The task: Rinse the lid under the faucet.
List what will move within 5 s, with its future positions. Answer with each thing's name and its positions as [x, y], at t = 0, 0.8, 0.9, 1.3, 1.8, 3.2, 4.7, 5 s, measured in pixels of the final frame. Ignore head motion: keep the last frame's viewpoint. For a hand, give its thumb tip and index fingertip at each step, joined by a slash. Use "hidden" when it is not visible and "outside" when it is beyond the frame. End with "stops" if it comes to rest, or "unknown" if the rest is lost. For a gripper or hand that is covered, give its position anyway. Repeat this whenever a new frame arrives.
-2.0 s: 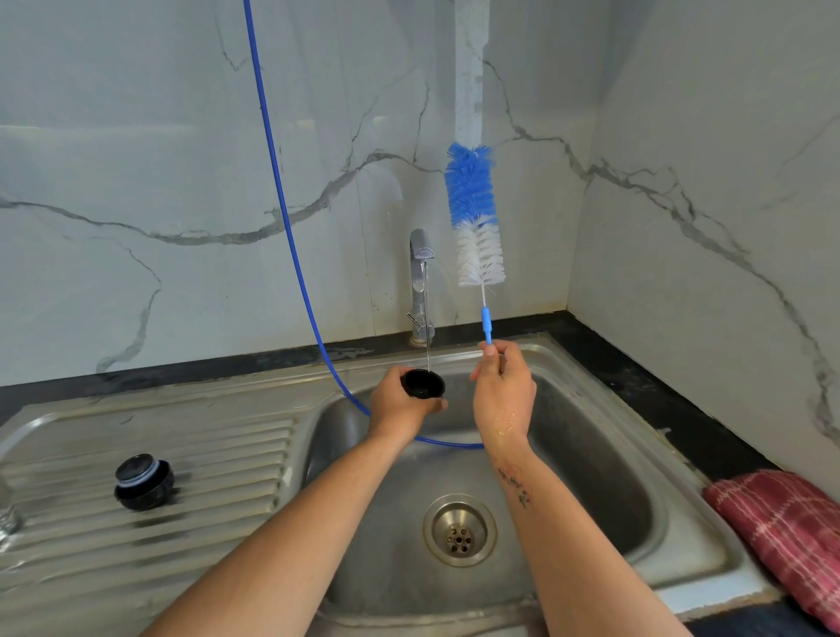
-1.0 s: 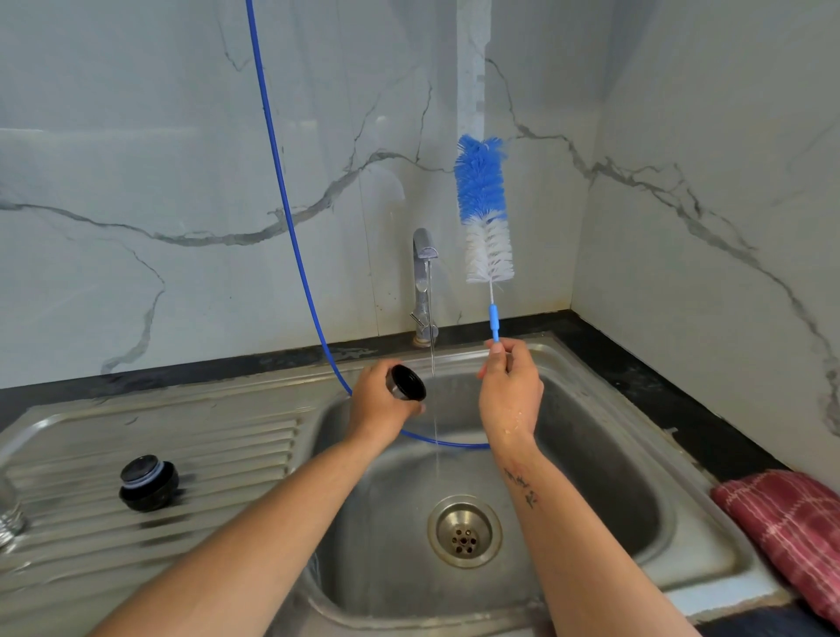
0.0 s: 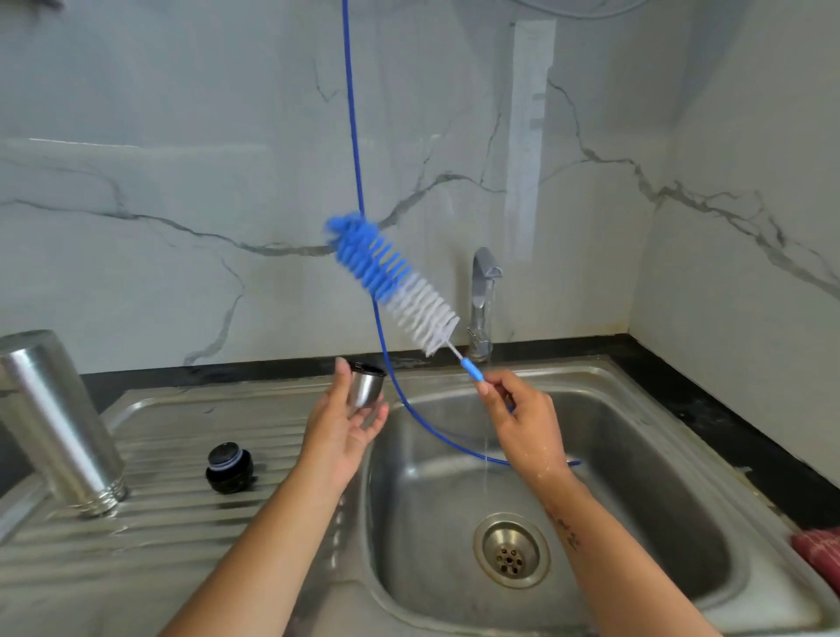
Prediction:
blue and white bottle brush: [412, 302] [355, 415] [361, 416] [370, 410] [364, 412] [355, 395] [377, 402] [379, 413]
steel cup-shaped flask lid: [364, 385] [260, 395] [256, 395] [283, 393] [285, 397] [271, 397] [291, 399] [283, 402]
left hand: [347, 360]/[363, 374] [248, 367]/[258, 384] [242, 363]/[252, 380] [287, 363]/[297, 377] [285, 365]/[287, 382] [268, 368]/[259, 392] [283, 365]/[268, 397] [283, 367]/[270, 400]
right hand: [482, 384]/[479, 390] [444, 436]/[460, 456] [451, 435]/[465, 451] [458, 430]/[472, 451] [452, 428]/[471, 463] [444, 403]/[473, 426] [463, 417]/[471, 416] [466, 424]/[485, 450]

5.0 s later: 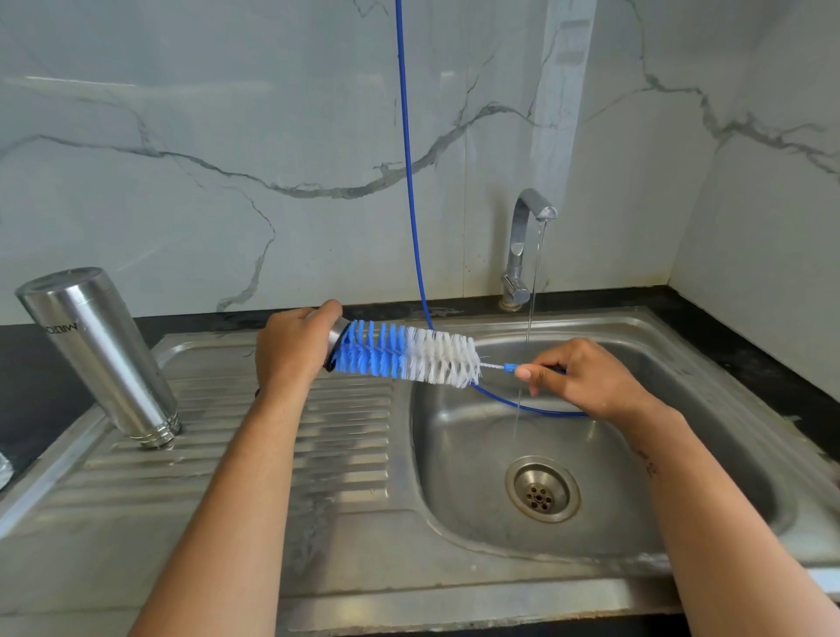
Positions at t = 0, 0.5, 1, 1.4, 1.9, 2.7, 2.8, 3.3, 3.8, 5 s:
blue and white bottle brush: [428, 356] [446, 299] [390, 298] [376, 290] [384, 313] [382, 303] [380, 294] [389, 280] [391, 274] [397, 289]
steel cup-shaped flask lid: [333, 343] [339, 328] [365, 324] [359, 325] [330, 316] [339, 312] [348, 315] [360, 309] [395, 335] [368, 325]
left hand: [332, 309]/[321, 341] [358, 308]/[355, 312] [376, 297]/[379, 296] [364, 294]/[371, 294] [345, 285]/[351, 283] [347, 285]/[353, 286] [359, 290]/[362, 287] [361, 286]/[364, 287] [402, 301]/[407, 302] [378, 301]/[371, 301]
right hand: [518, 368]/[533, 394] [524, 347]/[529, 377] [459, 361]/[457, 384] [453, 359]/[473, 390] [462, 368]/[465, 396] [455, 363]/[472, 393] [452, 360]/[475, 389] [468, 346]/[467, 368] [461, 348]/[464, 370] [473, 351]/[468, 374]

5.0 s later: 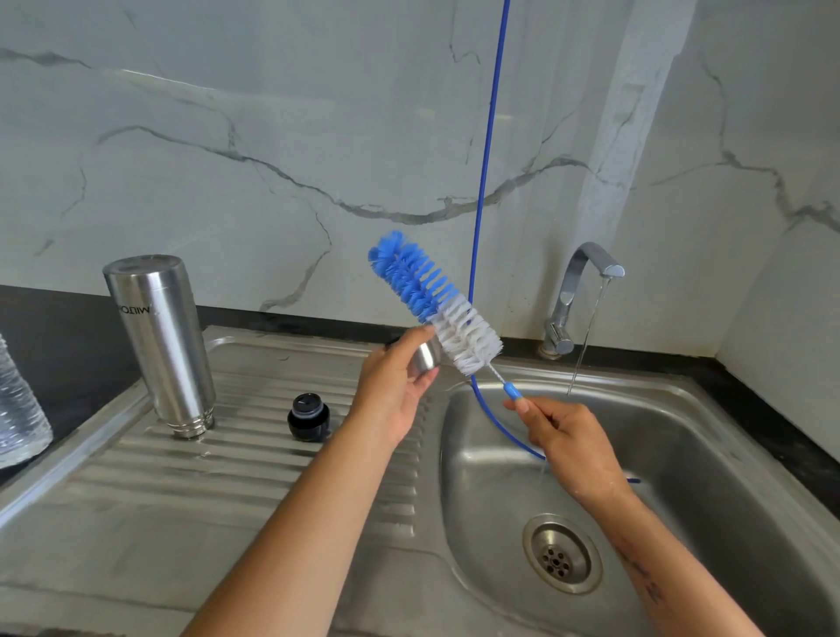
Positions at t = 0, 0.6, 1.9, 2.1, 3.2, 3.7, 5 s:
blue and white bottle brush: [453, 322] [446, 322] [458, 317] [445, 337] [439, 329] [438, 331] [678, 282]
steel cup-shaped flask lid: [419, 353] [414, 344] [439, 359] [403, 342] [400, 335] [392, 333] [584, 378]
left hand: [434, 331]/[425, 329] [448, 330]/[436, 318] [460, 343]/[457, 337] [420, 325]/[410, 318] [424, 324]/[415, 314] [412, 314]/[403, 308] [613, 408]/[578, 371]
right hand: [522, 398]/[512, 420] [514, 402]/[510, 421] [524, 399]/[508, 407] [516, 412]/[517, 429] [504, 408]/[495, 423] [508, 408]/[492, 417] [676, 377]/[644, 371]

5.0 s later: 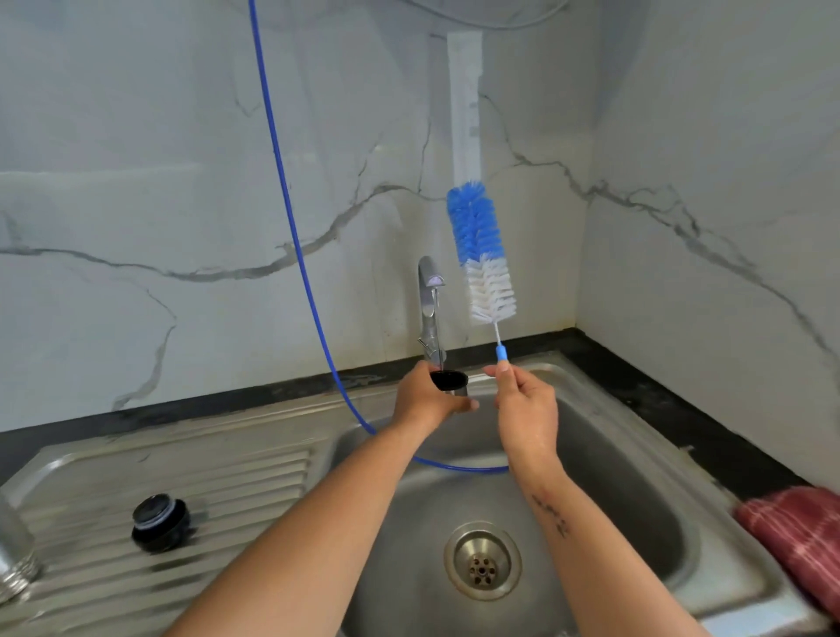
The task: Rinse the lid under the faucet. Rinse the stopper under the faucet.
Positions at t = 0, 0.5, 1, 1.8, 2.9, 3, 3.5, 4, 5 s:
blue and white bottle brush: [487, 278] [492, 291] [489, 298] [485, 298] [477, 300] [476, 301] [475, 296] [471, 264] [478, 255]
steel cup-shaped flask lid: [449, 385] [441, 389] [441, 385] [441, 387] [429, 409] [432, 429] [413, 427] [257, 455] [240, 479]
left hand: [479, 405]/[445, 379] [474, 412]/[441, 384] [475, 405]/[439, 383] [471, 407]/[437, 378] [406, 425]/[441, 417] [410, 426]/[444, 419] [392, 447]/[414, 404] [278, 471]/[242, 460] [184, 545]/[175, 499]
right hand: [509, 364]/[485, 366] [512, 371]/[491, 374] [509, 375]/[489, 378] [506, 371]/[487, 380] [499, 373]/[482, 385] [497, 375]/[480, 388] [498, 372]/[480, 379] [491, 362]/[470, 360] [494, 359]/[472, 356]

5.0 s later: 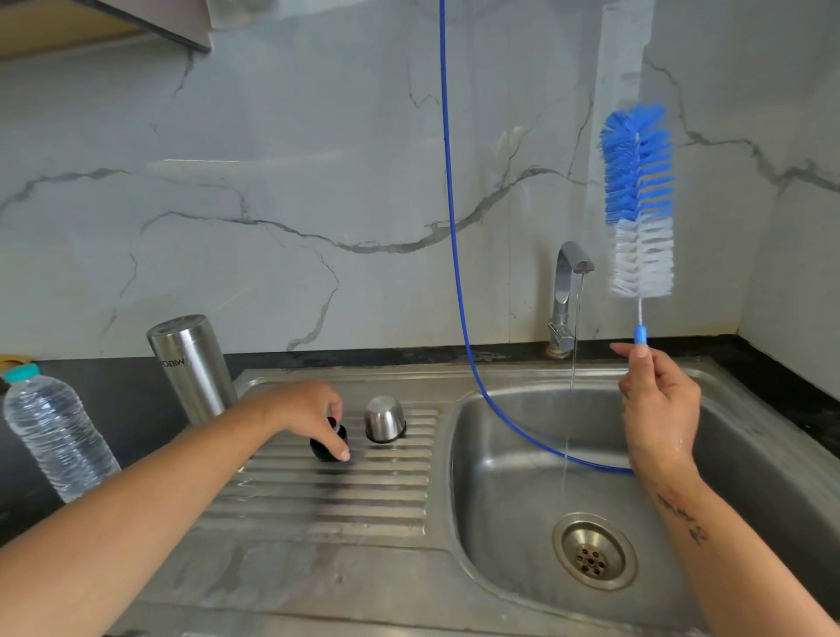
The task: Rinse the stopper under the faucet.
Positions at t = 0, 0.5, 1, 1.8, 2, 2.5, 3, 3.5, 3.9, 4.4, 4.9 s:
blue and white bottle brush: [640, 240] [651, 244] [660, 252] [667, 248] [657, 242] [513, 295] [463, 340] [471, 353] [477, 338] [457, 359] [459, 344]
black flask stopper: [328, 440] [420, 409] [577, 366] [568, 353] [573, 357] [491, 368] [470, 382] [433, 362] [437, 361] [421, 363] [440, 365]
left hand: [348, 458]/[339, 423] [441, 428]/[431, 404] [595, 389]/[578, 356] [569, 335]/[568, 351] [583, 340]/[583, 350] [478, 348]/[488, 351] [470, 361]/[481, 359] [439, 339]/[453, 335] [422, 343]/[439, 345] [424, 338]/[433, 333] [449, 344]/[454, 339]
right hand: [645, 348]/[618, 342] [649, 350]/[624, 345] [656, 351]/[632, 347] [662, 349]/[634, 347] [656, 344]/[631, 342] [565, 377]/[551, 381] [532, 399]/[519, 383] [540, 404]/[523, 390] [549, 394]/[532, 390] [536, 405]/[517, 395] [527, 401]/[511, 403]

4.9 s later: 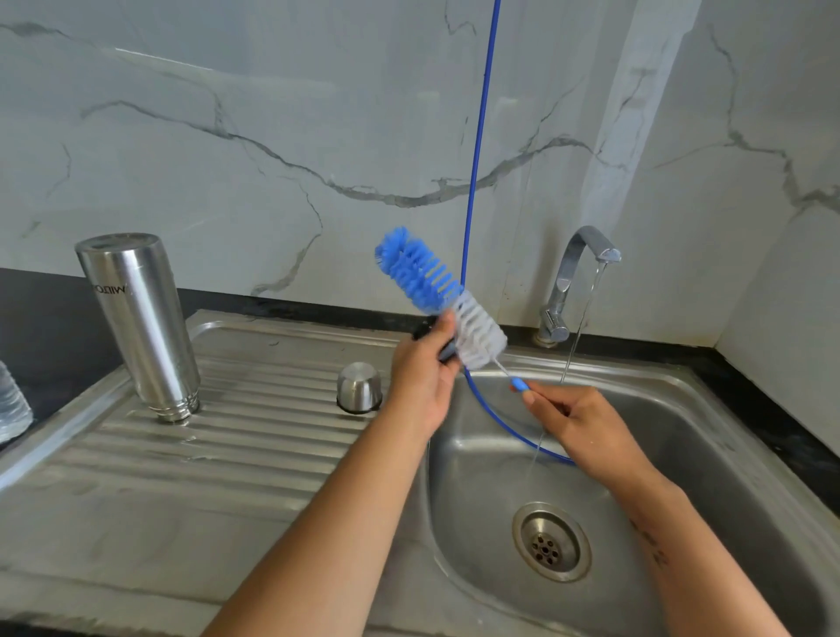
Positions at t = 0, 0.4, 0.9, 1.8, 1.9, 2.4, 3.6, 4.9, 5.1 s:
blue and white bottle brush: [462, 319] [476, 317] [452, 317] [487, 300] [479, 308] [452, 324] [477, 306] [464, 301] [467, 304]
black flask stopper: [437, 339] [435, 327] [426, 336] [437, 328] [435, 328] [415, 327] [437, 330] [438, 329] [443, 333]
left hand: [449, 318]/[452, 313] [430, 308]/[439, 307] [437, 315]/[443, 311] [430, 304]/[440, 310] [427, 304]/[439, 306] [440, 310]/[446, 304] [453, 316]/[451, 313] stops
right hand: [529, 392]/[510, 392] [549, 388]/[530, 378] [518, 387]/[499, 381] [553, 377]/[534, 370] [550, 383]/[532, 376] [519, 388]/[502, 385] [548, 381]/[529, 374] [525, 382]/[506, 379] [529, 384]/[511, 378]

